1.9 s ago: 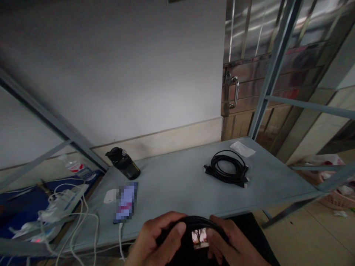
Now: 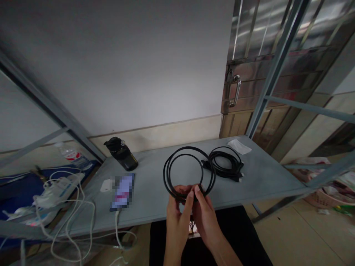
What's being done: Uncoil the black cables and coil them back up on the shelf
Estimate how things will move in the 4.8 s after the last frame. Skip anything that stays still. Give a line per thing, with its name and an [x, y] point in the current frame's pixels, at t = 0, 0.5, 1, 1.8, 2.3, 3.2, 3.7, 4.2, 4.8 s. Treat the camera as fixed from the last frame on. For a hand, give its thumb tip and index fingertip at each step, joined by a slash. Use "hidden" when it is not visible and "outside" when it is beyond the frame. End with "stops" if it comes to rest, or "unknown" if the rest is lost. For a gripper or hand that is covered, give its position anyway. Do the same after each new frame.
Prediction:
black cable: [189, 173] [189, 177] [189, 178] [189, 190] [192, 191] [180, 188] [163, 178] [162, 173] [160, 171]
left hand: [192, 194]/[188, 190] [192, 194]/[190, 185] [194, 195]/[194, 191] [181, 192]/[178, 190] [180, 194]/[173, 185] [166, 185]/[164, 180] [158, 178]/[150, 173] [170, 183]/[170, 176] [168, 182]/[170, 175]
right hand: [197, 188]/[190, 189] [197, 189]/[189, 186] [198, 190]/[193, 187] [204, 187]/[201, 189] [206, 185]/[204, 185] [188, 183]/[192, 171] [198, 184]/[196, 174] [223, 177]/[223, 167] [224, 176]/[223, 169]

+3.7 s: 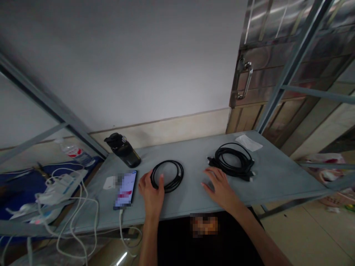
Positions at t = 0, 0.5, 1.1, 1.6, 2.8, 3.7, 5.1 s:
black cable: [167, 176] [165, 170] [163, 168] stops
black cable: hidden [231, 158] [231, 158] [235, 158] [253, 170] hidden hidden
left hand: [162, 177]/[154, 171] [174, 182]/[174, 174] [172, 181]/[174, 174] [172, 181]/[174, 176] [174, 183]/[176, 180] [177, 184]/[177, 179] [213, 158]/[219, 166]
right hand: [204, 183]/[202, 172] [232, 175]/[232, 165] [232, 175]/[232, 167] [236, 174]/[233, 170] [237, 183]/[243, 180] unknown

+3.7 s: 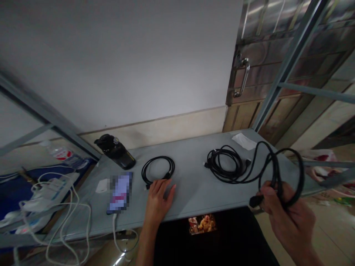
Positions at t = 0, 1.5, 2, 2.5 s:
black cable: hidden [229, 166] [210, 152] [214, 152]
left hand: [173, 186]/[173, 181] [209, 161]/[216, 168] [187, 141]/[190, 146] [191, 137]/[194, 141]

